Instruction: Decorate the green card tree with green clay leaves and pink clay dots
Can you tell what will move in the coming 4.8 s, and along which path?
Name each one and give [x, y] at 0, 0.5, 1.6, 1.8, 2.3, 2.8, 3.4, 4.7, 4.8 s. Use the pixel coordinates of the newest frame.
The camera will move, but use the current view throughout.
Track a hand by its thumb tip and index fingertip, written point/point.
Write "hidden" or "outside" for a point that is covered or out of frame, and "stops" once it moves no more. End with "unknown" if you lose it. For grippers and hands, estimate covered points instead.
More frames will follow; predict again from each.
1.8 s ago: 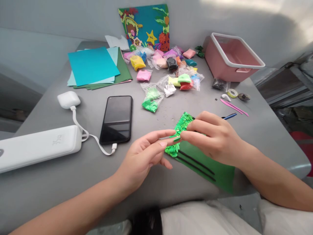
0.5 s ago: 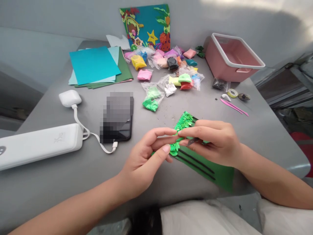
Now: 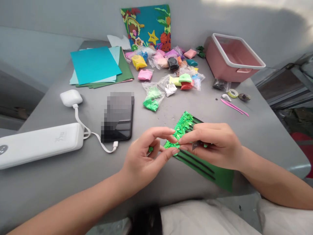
dark metal craft knife: [200, 144] [199, 139] [191, 139] [190, 139] [190, 142] [189, 140] [187, 135] [185, 147] [196, 134]
small green clay lump: [150, 149] [149, 147] [150, 144] [150, 144] [150, 144] [151, 144] [153, 138] hidden hidden
left hand: [174, 148]/[175, 135] [175, 144]/[168, 132] [167, 132]/[167, 128] [167, 132]/[168, 129] [167, 132]/[168, 129] [168, 133]/[169, 130] [159, 141]/[167, 133] [177, 139]/[176, 134] [178, 140]/[178, 136]
right hand: [186, 146]/[181, 148] [181, 149]/[179, 142] [183, 143]/[182, 145] [184, 143]/[180, 145] [184, 147]/[183, 149] [182, 144]/[181, 145] [181, 141]/[182, 136] [183, 141]/[176, 143] [191, 131]/[183, 134]

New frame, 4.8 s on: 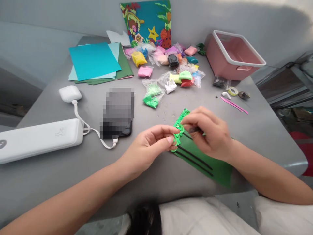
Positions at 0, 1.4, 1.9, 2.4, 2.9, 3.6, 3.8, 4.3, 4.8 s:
dark metal craft knife: [196, 130] [208, 135] [208, 141] [211, 140] [208, 140] [201, 131] [202, 132] [201, 135] [201, 139]
small green clay lump: hidden [155, 144] [156, 146] [157, 149] [154, 153] [154, 149] [154, 148] hidden hidden
green clay leaf: hidden hidden hidden hidden hidden hidden [181, 148] [180, 144] [178, 140]
left hand: [177, 136]/[178, 132] [168, 128]/[176, 121] [164, 129]/[178, 121] [155, 127]/[182, 123] [149, 176]/[177, 131] [183, 145]/[175, 128] [183, 145]/[177, 132] [175, 131]/[168, 125] [182, 137]/[172, 131]
right hand: [191, 126]/[183, 129] [183, 136]/[182, 137] [183, 140]/[180, 139] [184, 139]/[178, 137] [180, 148]/[174, 134] [176, 152]/[179, 117] [174, 155]/[177, 119] [192, 125]/[184, 122] [180, 147]/[183, 143]

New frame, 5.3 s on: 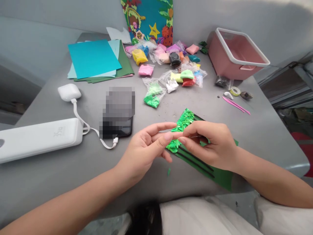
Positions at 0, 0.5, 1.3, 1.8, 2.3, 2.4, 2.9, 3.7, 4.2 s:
dark metal craft knife: [200, 140] [188, 162] [189, 159] [196, 141] hidden hidden hidden hidden [196, 129]
small green clay lump: hidden [147, 139] [149, 141] [155, 150] hidden hidden hidden hidden hidden
green clay leaf: [169, 172] [169, 172] [171, 156] [177, 143] [170, 131] [170, 131] [170, 131] [170, 132] [173, 133]
left hand: [176, 133]/[176, 127] [158, 122]/[158, 120] [164, 127]/[164, 123] [182, 146]/[177, 129] [176, 131]/[172, 122] [175, 131]/[171, 122] [176, 132]/[172, 121] stops
right hand: [181, 139]/[185, 142] [171, 180]/[177, 174] [177, 156]/[176, 159] [181, 143]/[184, 144] [186, 140]/[179, 140] [186, 140]/[176, 137] [186, 142]/[176, 135] [186, 143]/[176, 138] [189, 133]/[185, 125]

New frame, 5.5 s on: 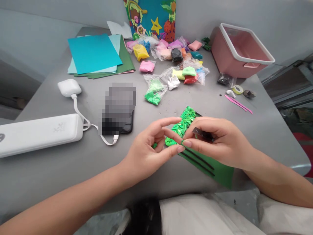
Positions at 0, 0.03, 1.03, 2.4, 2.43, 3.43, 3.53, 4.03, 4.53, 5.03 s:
dark metal craft knife: [203, 135] [203, 135] [199, 127] [176, 130] [176, 130] [174, 123] [174, 124] [173, 123] [194, 109] [179, 121]
green clay leaf: [182, 142] [182, 142] [179, 130] hidden hidden hidden hidden hidden hidden hidden
left hand: [182, 147]/[180, 121] [182, 147]/[179, 121] [160, 119]/[163, 118] [151, 134]/[161, 128] [152, 134]/[161, 129] [151, 134]/[161, 130] [152, 133]/[161, 130] [152, 134]/[161, 136] [151, 134]/[163, 132] [169, 129]/[163, 100]
right hand: [185, 141]/[188, 144] [185, 141]/[187, 144] [181, 131]/[181, 132] [170, 141]/[171, 143] [170, 141]/[171, 143] [167, 139]/[170, 135] [167, 137]/[171, 135] [167, 133]/[175, 131] [176, 118]/[184, 120] [161, 133]/[156, 125]

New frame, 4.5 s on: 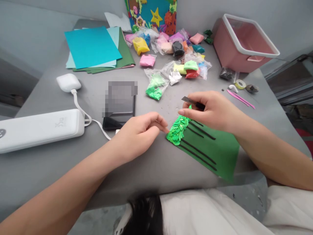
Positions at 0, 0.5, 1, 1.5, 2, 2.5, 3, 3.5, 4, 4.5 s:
dark metal craft knife: [197, 104] [182, 116] [188, 117] [206, 92] [235, 79] [234, 81] [238, 79] [226, 93] [214, 112] [207, 118]
small green clay lump: hidden hidden hidden [164, 119] [156, 118] [149, 118] [150, 120] [151, 121] [160, 126] hidden
green clay leaf: hidden hidden hidden hidden hidden hidden [213, 80] [203, 91] [192, 104] [180, 118]
left hand: [153, 129]/[165, 127] [172, 123]/[165, 94] [176, 124]/[169, 108] [169, 115]/[169, 112] [156, 110]/[155, 103] [149, 108]/[154, 103] [150, 110]/[154, 104] [155, 113]/[158, 109] [167, 117]/[171, 112] [172, 124]/[178, 114]
right hand: [179, 113]/[187, 115] [164, 127]/[158, 120] [168, 126]/[170, 127] [184, 96]/[184, 100] [209, 78]/[209, 79] [205, 80]/[207, 89] [207, 80]/[210, 81] [197, 96]/[201, 101] [187, 116]/[188, 116] [179, 131]/[179, 122]

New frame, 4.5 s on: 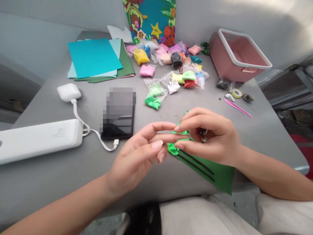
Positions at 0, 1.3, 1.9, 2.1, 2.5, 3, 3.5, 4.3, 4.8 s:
dark metal craft knife: [203, 133] [211, 118] [209, 119] [197, 129] [201, 136] [199, 137] [199, 127] [191, 127] [189, 129]
green clay leaf: [177, 133] [174, 130] [174, 131] [173, 131] [175, 136] [172, 139] [177, 133] stops
left hand: [170, 141]/[175, 128] [160, 127]/[167, 124] [160, 125]/[169, 124] [158, 127]/[169, 125] [162, 130]/[174, 128] [175, 134]/[168, 128] [177, 137]/[168, 127] [166, 128]/[166, 127] [167, 130]/[168, 128]
right hand: [176, 145]/[177, 136] [191, 126]/[187, 132] [190, 129]/[183, 134] [185, 135]/[179, 129] [184, 135]/[179, 138] [179, 139]/[175, 141] [179, 135]/[178, 134] [181, 133]/[180, 135] [180, 133]/[180, 136]

